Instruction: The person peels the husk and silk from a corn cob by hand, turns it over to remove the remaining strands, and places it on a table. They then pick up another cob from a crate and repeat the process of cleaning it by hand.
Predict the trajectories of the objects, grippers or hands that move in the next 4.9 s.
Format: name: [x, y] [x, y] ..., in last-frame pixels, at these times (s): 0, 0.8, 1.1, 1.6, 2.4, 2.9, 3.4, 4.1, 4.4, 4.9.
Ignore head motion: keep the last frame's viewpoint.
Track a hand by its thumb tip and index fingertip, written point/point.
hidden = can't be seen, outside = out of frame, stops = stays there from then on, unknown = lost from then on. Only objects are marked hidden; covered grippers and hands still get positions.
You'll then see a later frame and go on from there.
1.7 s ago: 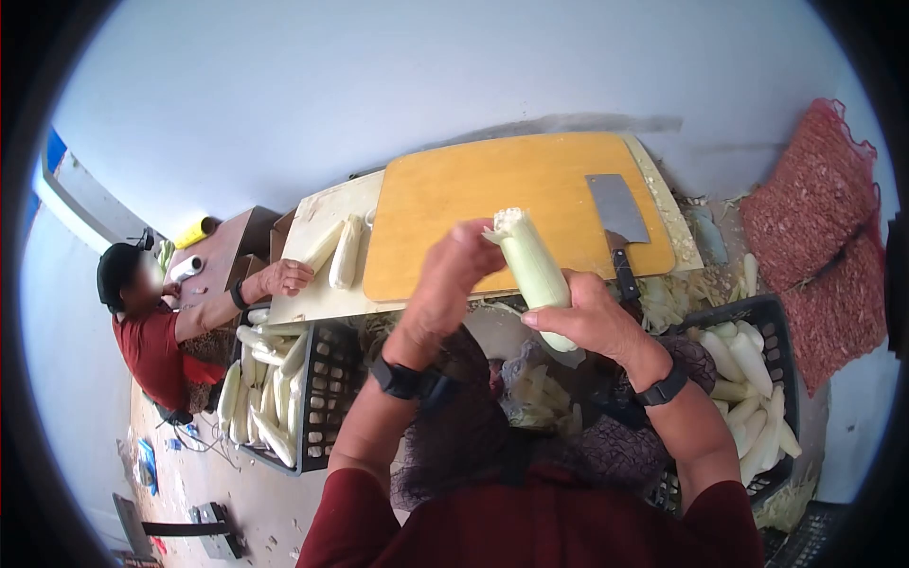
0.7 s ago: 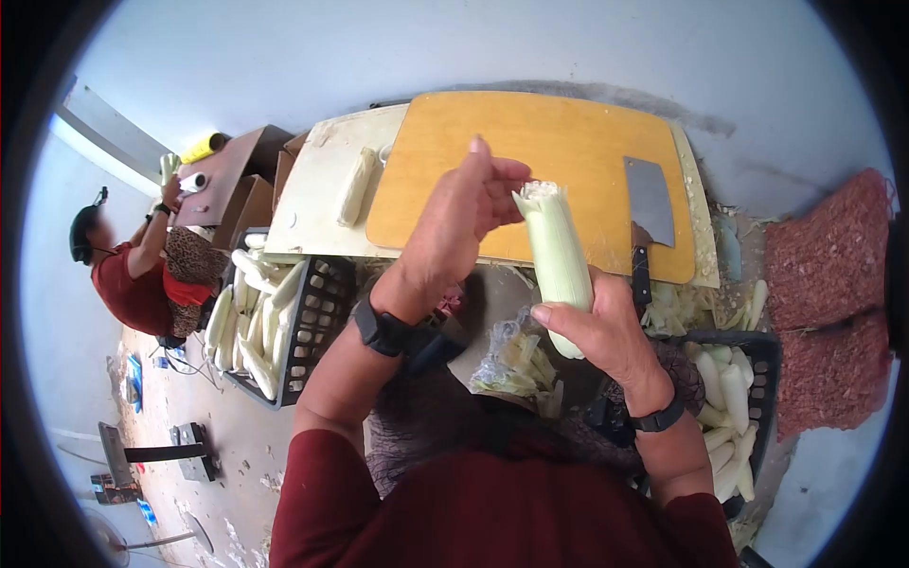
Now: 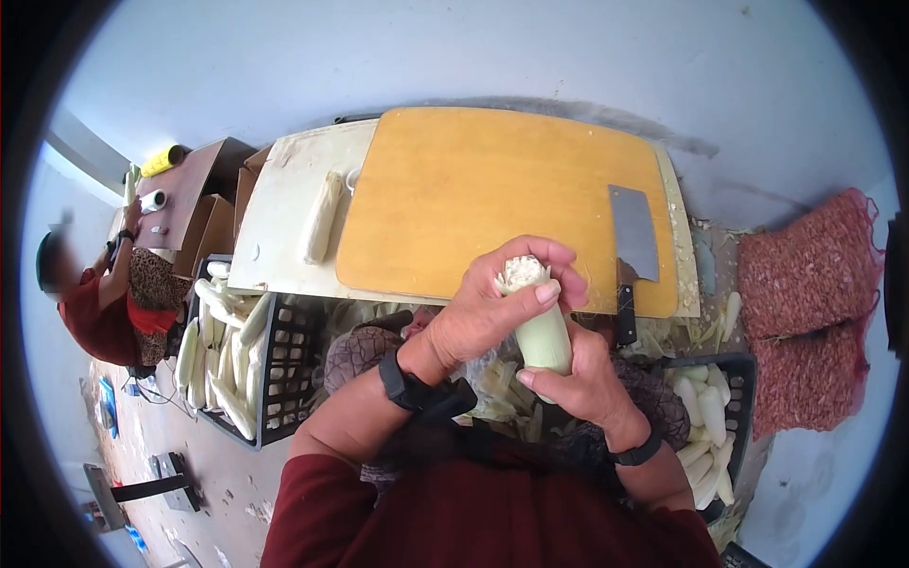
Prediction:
pale green corn cob with trimmed tip: [537, 324] [548, 327] [535, 335] [538, 277] [273, 208] [254, 213] stops
cream corn cob in husk: [321, 217] [321, 217] [321, 217] [321, 217] [321, 217] [321, 217] [321, 217] [283, 205] [273, 211] [284, 212]
left hand: [553, 285]/[568, 255] [397, 178]/[515, 186] [528, 258]/[560, 267] [553, 272]/[552, 266] [283, 206]/[284, 208] [266, 223]/[247, 215] [263, 216]/[243, 214] [293, 228]/[275, 204] [277, 233]/[261, 215] [317, 196]/[311, 188]
right hand: [524, 373]/[531, 341] [538, 386]/[537, 349] [528, 382]/[525, 352] [543, 299]/[528, 291] [590, 320]/[575, 331] [587, 350]/[583, 353] [575, 353]/[572, 350] [684, 369]/[678, 366] [701, 409]/[697, 411] [683, 433]/[694, 433]

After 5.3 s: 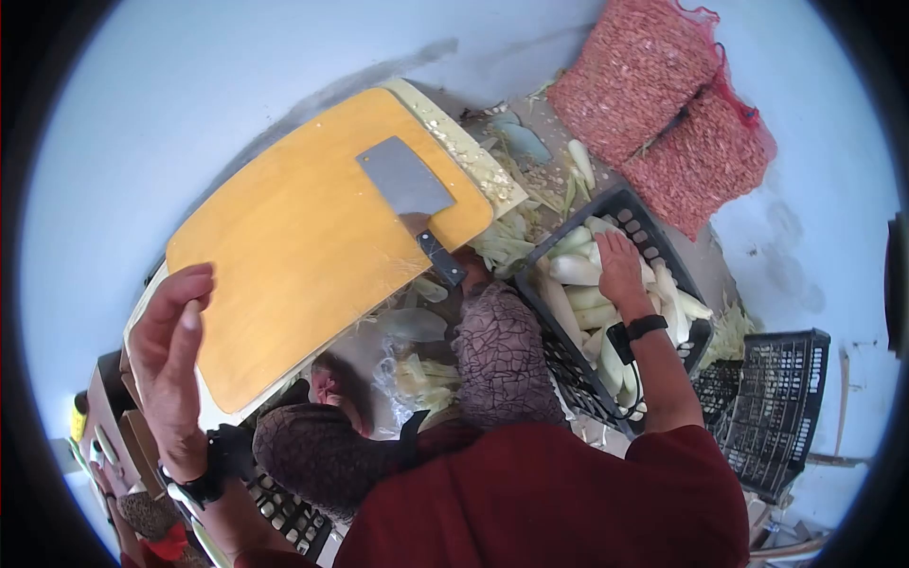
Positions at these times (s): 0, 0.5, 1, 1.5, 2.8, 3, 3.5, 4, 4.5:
white corn cob in husk with pointed tip: [614, 257] [639, 234] [447, 178] [264, 304] [323, 295] [330, 292] [340, 297] [344, 298] [352, 305]
left hand: [194, 306]/[206, 285] [317, 296]/[327, 283] [349, 294]/[371, 268] [231, 312]/[257, 272] [304, 305]/[301, 270] [328, 317]/[306, 277] [276, 300]/[280, 283] [271, 298]/[283, 293] [274, 299]/[276, 295]
right hand: [607, 270]/[600, 235] [630, 248]/[639, 217] [506, 156]/[508, 114] [303, 324]/[288, 265] [344, 357]/[343, 309] [338, 355]/[340, 296] [353, 352]/[359, 295] [364, 344]/[367, 294] [357, 354]/[365, 306]

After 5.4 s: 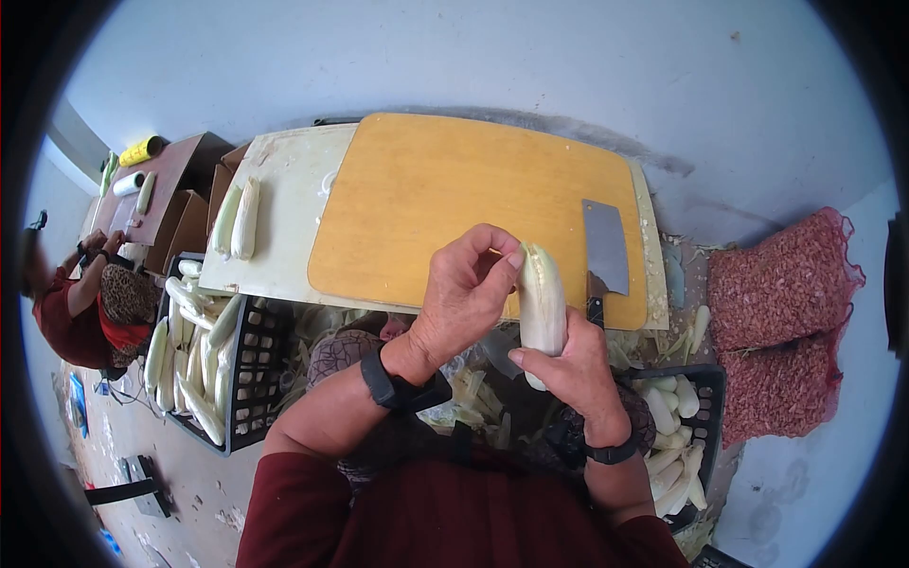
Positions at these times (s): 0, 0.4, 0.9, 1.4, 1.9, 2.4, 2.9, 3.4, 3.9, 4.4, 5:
white corn cob in husk with pointed tip: [541, 312] [551, 313] [555, 317] [552, 318] [545, 325] [545, 332] [541, 332] [547, 329] [550, 315] [545, 318] [520, 330]
left hand: [518, 257]/[517, 258] [519, 264]/[521, 260] [540, 282]/[544, 271] [542, 277]/[543, 253] [529, 247]/[520, 257] [509, 231]/[517, 255] [497, 221]/[510, 248] [533, 267]/[532, 264] [535, 279]/[535, 265] [529, 272]/[530, 268] [457, 186]/[466, 209]
right hand: [514, 354]/[539, 323] [527, 346]/[537, 317] [540, 351]/[537, 316] [532, 356]/[538, 322] [527, 364]/[529, 328] [536, 376]/[524, 332] [533, 380]/[522, 335] [532, 371]/[531, 324] [533, 362]/[552, 317] [535, 362]/[554, 318] [527, 379]/[539, 332]

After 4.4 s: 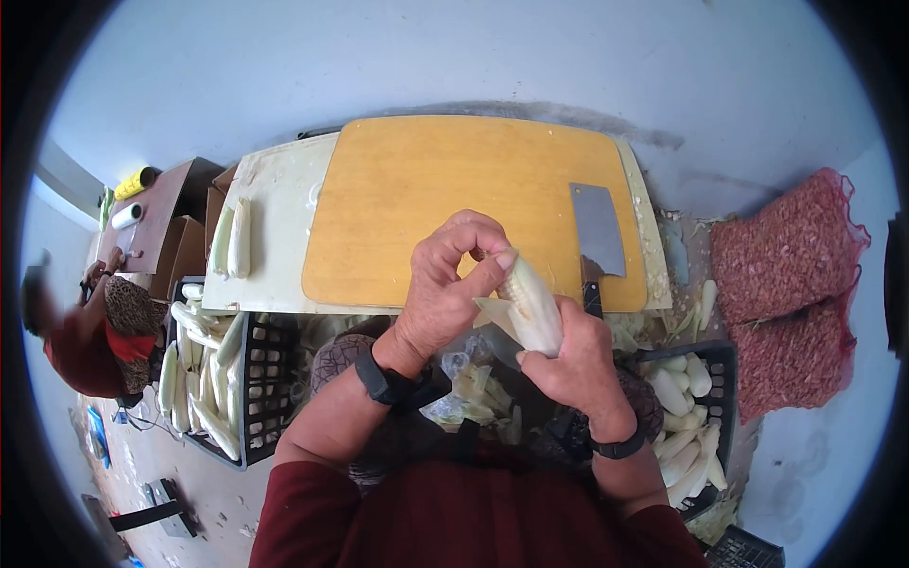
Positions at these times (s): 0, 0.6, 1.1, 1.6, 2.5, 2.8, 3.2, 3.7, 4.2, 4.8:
white corn cob in husk with pointed tip: [531, 308] [510, 323] [550, 308] [547, 311] [533, 314] [537, 313] [535, 314] [543, 318] [580, 299] [536, 298]
left hand: [507, 262]/[507, 258] [425, 184]/[437, 205] [481, 292]/[465, 315] [481, 240]/[494, 226] [510, 238]/[508, 247] [506, 225]/[507, 242] [495, 213]/[497, 236] [396, 172]/[419, 196] [536, 298]/[543, 286] [563, 330]/[566, 300]
right hand: [527, 353]/[544, 307] [520, 371]/[530, 323] [543, 358]/[547, 305] [545, 359]/[557, 308] [534, 367]/[541, 312] [534, 369]/[535, 316] [535, 369]/[536, 316] [541, 369]/[541, 318] [559, 340]/[562, 296] [562, 316]/[564, 293]

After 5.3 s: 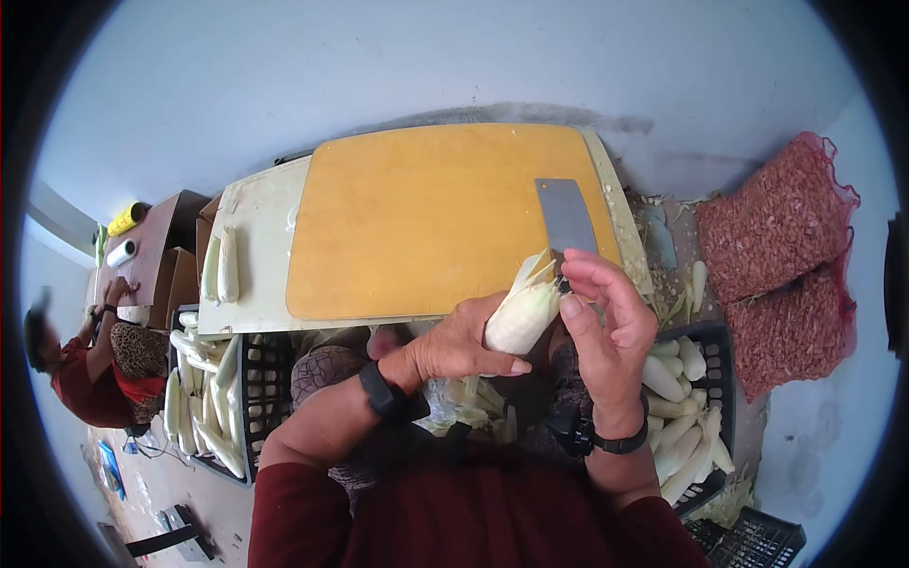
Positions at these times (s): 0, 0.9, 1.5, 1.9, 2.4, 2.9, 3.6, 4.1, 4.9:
left hand: [527, 373]/[539, 321] [526, 350]/[532, 296] [517, 359]/[530, 294] [524, 358]/[534, 294] [518, 362]/[529, 317] [518, 357]/[517, 318] [515, 346]/[513, 302] [515, 335]/[510, 293] [502, 329]/[499, 283]
right hand: [563, 299]/[577, 262] [544, 324]/[545, 310] [564, 312]/[588, 262] [533, 325]/[536, 286] [538, 328]/[525, 300] [534, 328]/[523, 311] [540, 322]/[547, 317] [556, 314]/[567, 313] [526, 315]/[546, 300]

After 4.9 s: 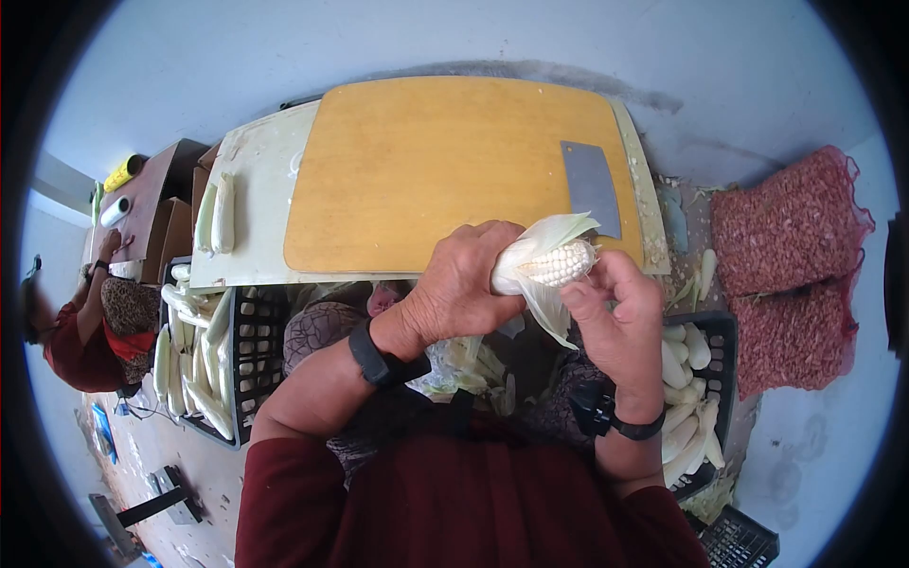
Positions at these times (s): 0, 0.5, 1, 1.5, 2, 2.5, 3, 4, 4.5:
white corn cob in husk with pointed tip: [541, 264] [543, 266] [529, 258] [522, 254] [532, 273] [532, 263] [502, 234] [460, 283] [500, 231]
left hand: [523, 296]/[524, 245] [523, 300]/[527, 249] [514, 291]/[517, 239] [522, 292]/[518, 242] [523, 315]/[526, 266] [533, 313]/[526, 264] [526, 289]/[520, 232] [395, 167]/[448, 199] [414, 186]/[486, 188]
right hand: [558, 285]/[577, 269] [557, 295]/[567, 317] [631, 300]/[637, 344] [578, 301]/[590, 274] [566, 281]/[586, 255] [621, 273]/[629, 282] [542, 302]/[582, 237] [470, 359]/[499, 325] [502, 311]/[537, 280]

